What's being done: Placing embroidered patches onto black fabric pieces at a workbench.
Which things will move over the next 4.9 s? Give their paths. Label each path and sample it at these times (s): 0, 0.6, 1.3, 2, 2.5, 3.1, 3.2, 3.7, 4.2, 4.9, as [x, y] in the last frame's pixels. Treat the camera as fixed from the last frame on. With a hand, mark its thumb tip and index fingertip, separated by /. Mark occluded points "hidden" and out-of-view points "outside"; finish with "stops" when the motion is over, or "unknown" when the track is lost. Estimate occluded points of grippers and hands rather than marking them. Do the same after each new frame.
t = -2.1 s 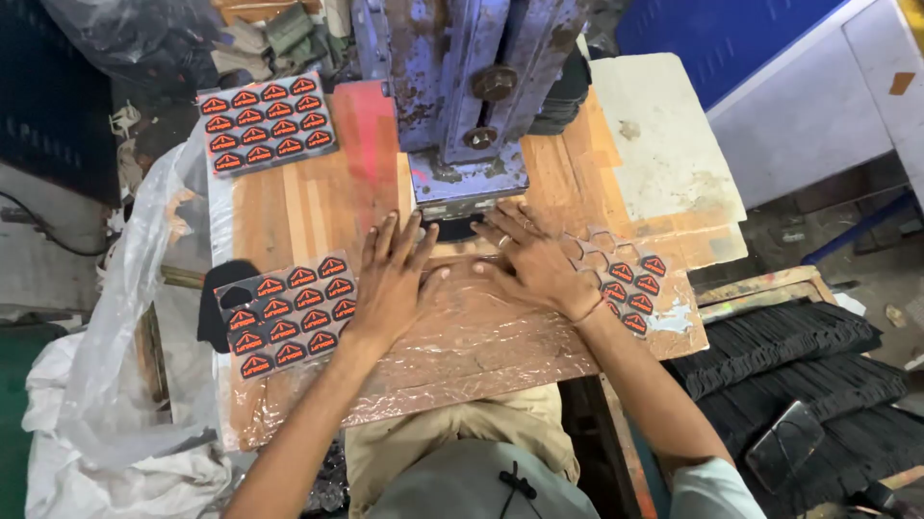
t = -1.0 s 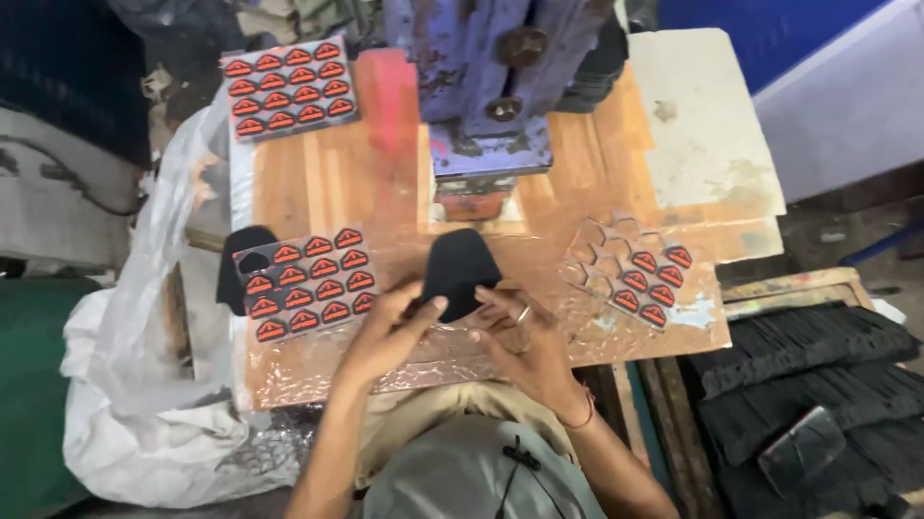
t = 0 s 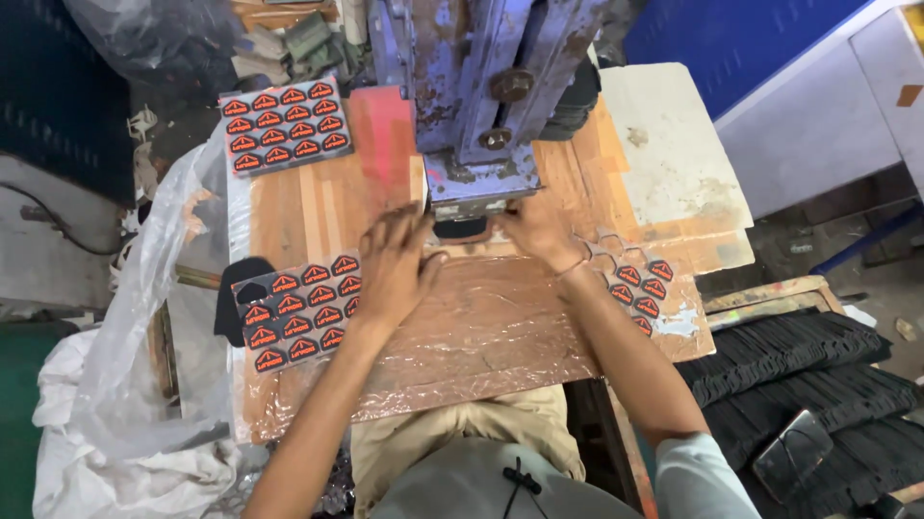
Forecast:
stack of black fabric pieces: [575, 101] [575, 101] [573, 68] [548, 89] [583, 95] [573, 265] [563, 268] [473, 285] [410, 278] [389, 269]
left hand: [443, 257]/[428, 213] [450, 266]/[436, 223] [460, 344]/[451, 301] [453, 314]/[433, 278] [463, 317]/[442, 268] [526, 303]/[483, 230] [519, 303]/[486, 235] [454, 322]/[411, 253] [406, 305]/[347, 243] [379, 295]/[320, 244]
right hand: [489, 209]/[493, 209] [479, 269]/[483, 224] [590, 62]/[625, 72] [532, 91]/[559, 98] [565, 109]/[590, 80] [558, 288]/[576, 222] [551, 288]/[563, 227] [486, 305]/[476, 278] [444, 283]/[431, 268] [438, 268]/[434, 249]

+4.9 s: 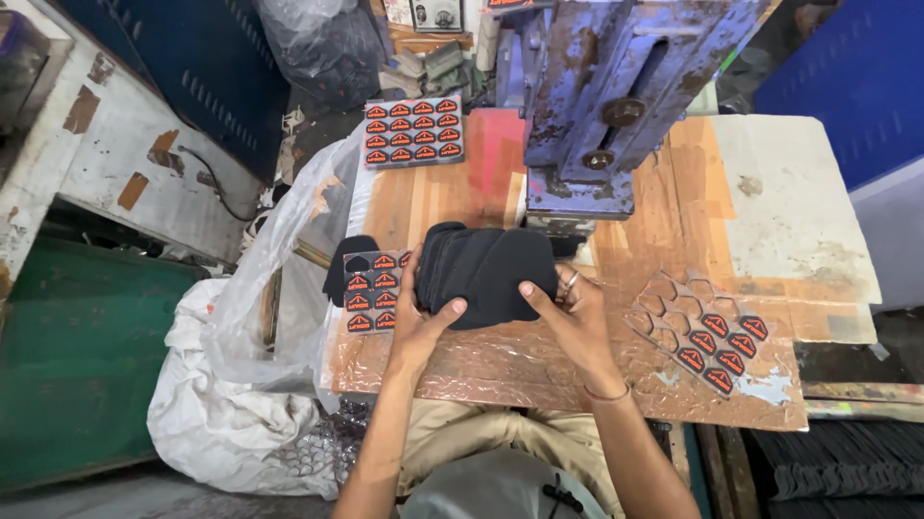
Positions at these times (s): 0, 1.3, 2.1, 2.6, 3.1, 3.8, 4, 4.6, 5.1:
stack of black fabric pieces: [485, 275] [463, 267] [451, 264] [450, 271] [558, 318] [753, 202] stops
half-empty clear sheet of orange patches: [699, 330] [699, 330] [699, 330] [699, 330] [699, 330] [699, 330] [699, 330] [684, 327] [549, 258]
left hand: [464, 301]/[422, 245] [446, 295]/[394, 239] [436, 292]/[385, 241] [442, 300]/[393, 243] [540, 357]/[518, 268] [532, 325]/[518, 269] [538, 299]/[529, 243] [535, 300]/[530, 250] [526, 291]/[533, 254]
right hand: [525, 286]/[524, 269] [507, 274]/[503, 259] [493, 267]/[489, 254] [486, 277]/[488, 252] [565, 342]/[568, 304] [764, 196]/[762, 204] [787, 260]/[862, 249] [696, 337]/[689, 329] [584, 267]/[598, 233]

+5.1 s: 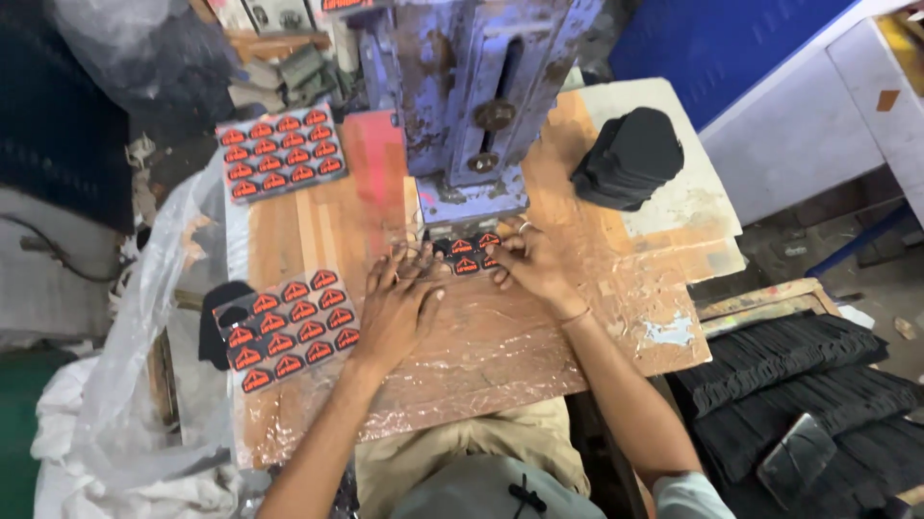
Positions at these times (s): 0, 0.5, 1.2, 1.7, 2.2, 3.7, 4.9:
nearly full clear sheet of orange patches: [287, 330] [287, 330] [282, 332] [430, 381] [436, 378] [588, 294] [611, 292]
half-empty clear sheet of orange patches: [455, 251] [458, 260] [458, 251] [458, 251] [458, 251] [458, 251] [306, 303]
black fabric piece: [222, 320] [222, 320] [227, 311] [361, 361] [388, 311] hidden hidden
black fabric piece: [462, 251] [462, 251] [462, 251] [462, 251] [462, 251] [462, 251] [282, 279]
left hand: [440, 291]/[437, 252] [439, 289]/[438, 250] [271, 327]/[233, 305] [373, 382]/[355, 336] [399, 322]/[363, 291] [399, 284]/[377, 247] [337, 358]/[306, 314]
right hand: [491, 251]/[497, 215] [495, 258]/[496, 223] [551, 301]/[550, 274] [464, 369]/[478, 293] [484, 363]/[471, 347] [623, 266]/[631, 245] [492, 377]/[491, 330]

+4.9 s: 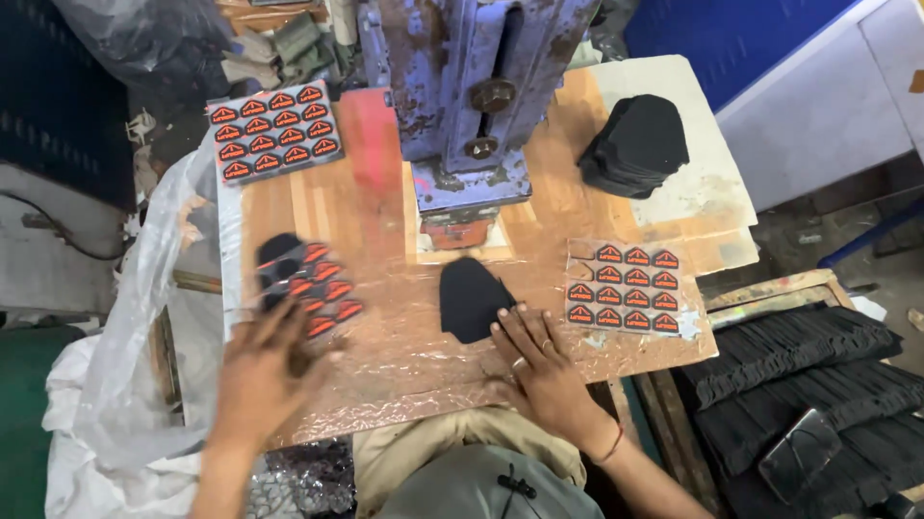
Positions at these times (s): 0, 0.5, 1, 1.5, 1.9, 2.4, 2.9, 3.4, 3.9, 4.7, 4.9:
nearly full clear sheet of orange patches: [622, 287] [622, 287] [622, 287] [656, 291] [495, 282] [497, 215] stops
half-empty clear sheet of orange patches: [306, 293] [282, 306] [282, 306] [282, 306] [282, 306] [282, 306] [282, 306] [251, 325] [456, 323] [554, 270] [584, 278]
black fabric piece: [282, 268] [261, 276] [261, 276] [261, 276] [261, 276] [261, 276] [261, 276] [223, 299] [435, 311] [379, 305] [228, 312]
black fabric piece: [474, 298] [463, 231] stops
left hand: [338, 350]/[306, 305] [450, 274]/[438, 227] [448, 278]/[435, 235] [447, 278]/[435, 238] [435, 281]/[437, 237] [438, 270]/[436, 235] [443, 272]/[445, 237] [251, 318]/[217, 297] [420, 307]/[374, 260] [423, 330]/[426, 302] [318, 295]/[301, 269]
right hand: [497, 371]/[497, 323] [475, 287]/[481, 230] [479, 282]/[482, 230] [664, 299]/[710, 284] [562, 293]/[557, 276] [538, 205]/[536, 191] [544, 205]/[541, 193] [586, 294]/[586, 278] [476, 311]/[464, 291] [598, 269]/[594, 254] [631, 273]/[637, 255]

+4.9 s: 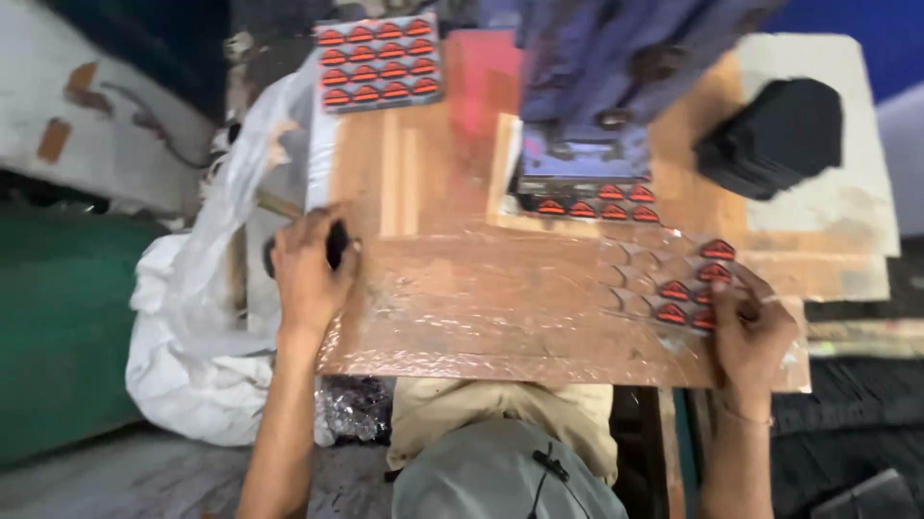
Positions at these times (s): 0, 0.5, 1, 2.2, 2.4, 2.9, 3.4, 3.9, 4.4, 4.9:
nearly full clear sheet of orange patches: [599, 199] [601, 199] [443, 246] [368, 247] [368, 247] [368, 247] [368, 247] [368, 247] [334, 272] [536, 284]
half-empty clear sheet of orange patches: [670, 283] [742, 297] [742, 297] [742, 297] [764, 320] [549, 254] [549, 201] [548, 203] [542, 197] [542, 197]
black fabric piece: [549, 203] [537, 203] [382, 235] [309, 243] [309, 243] [309, 243] [309, 243] [309, 243] [278, 259] [502, 260]
black fabric piece: hidden hidden [807, 124] [555, 205] stops
left hand: [390, 247]/[378, 218] [542, 199]/[525, 141] [394, 267]/[377, 244] [522, 257]/[516, 210] [519, 257]/[517, 212] [518, 260]/[524, 207] [521, 253]/[518, 206] [522, 252]/[520, 205] [307, 282]/[277, 259] [478, 290]/[456, 232]
right hand: [719, 286]/[729, 267] [774, 231]/[830, 195] [784, 194]/[799, 177] [616, 290]/[660, 268] [800, 347]/[816, 349] [581, 276]/[576, 252] [586, 215]/[587, 206] [588, 215]/[587, 207] [618, 308]/[624, 282] [547, 304]/[543, 277]

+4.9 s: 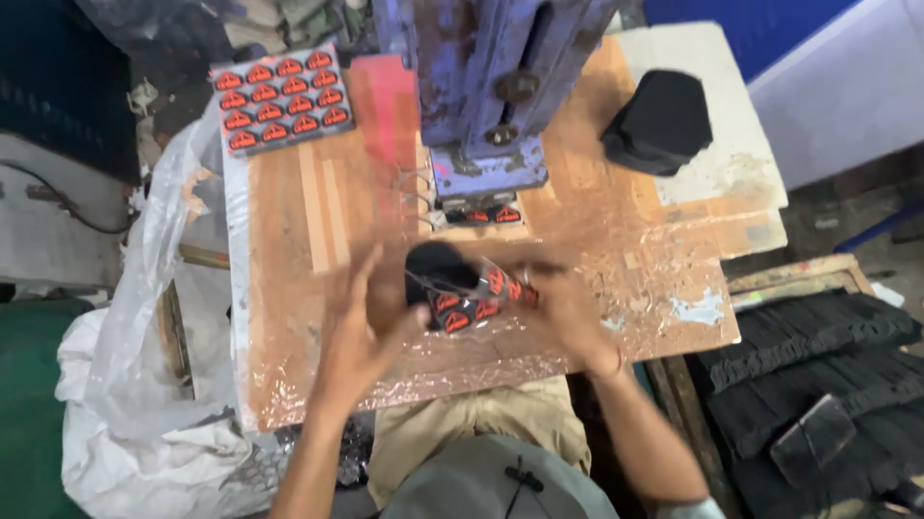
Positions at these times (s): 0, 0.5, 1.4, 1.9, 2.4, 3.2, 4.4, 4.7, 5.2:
nearly full clear sheet of orange patches: [474, 296] [524, 416] [648, 263] [648, 263] [648, 263] [724, 311] [551, 170] stops
half-empty clear sheet of orange patches: [462, 212] [462, 212] [475, 206] [318, 258] [292, 277] [292, 277] [292, 277] [292, 277] [433, 322]
black fabric piece: [474, 215] [474, 215] [471, 205] [310, 248] [278, 264] [278, 264] [278, 264] [278, 264] [411, 324]
black fabric piece: hidden hidden hidden [618, 169] [483, 215] stops
left hand: [421, 310]/[391, 255] [461, 268]/[451, 274] [443, 228]/[461, 203] [329, 314]/[324, 287] [467, 263]/[453, 209] [463, 264]/[457, 222] [469, 258]/[460, 213] [383, 270]/[343, 224] [426, 339]/[405, 308]
right hand: [492, 312]/[485, 286] [541, 422]/[538, 410] [682, 201]/[722, 160] [640, 245]/[649, 243] [492, 269]/[501, 210] [734, 322]/[742, 314] [560, 177]/[559, 160] [584, 229]/[594, 199] [476, 334]/[474, 294]

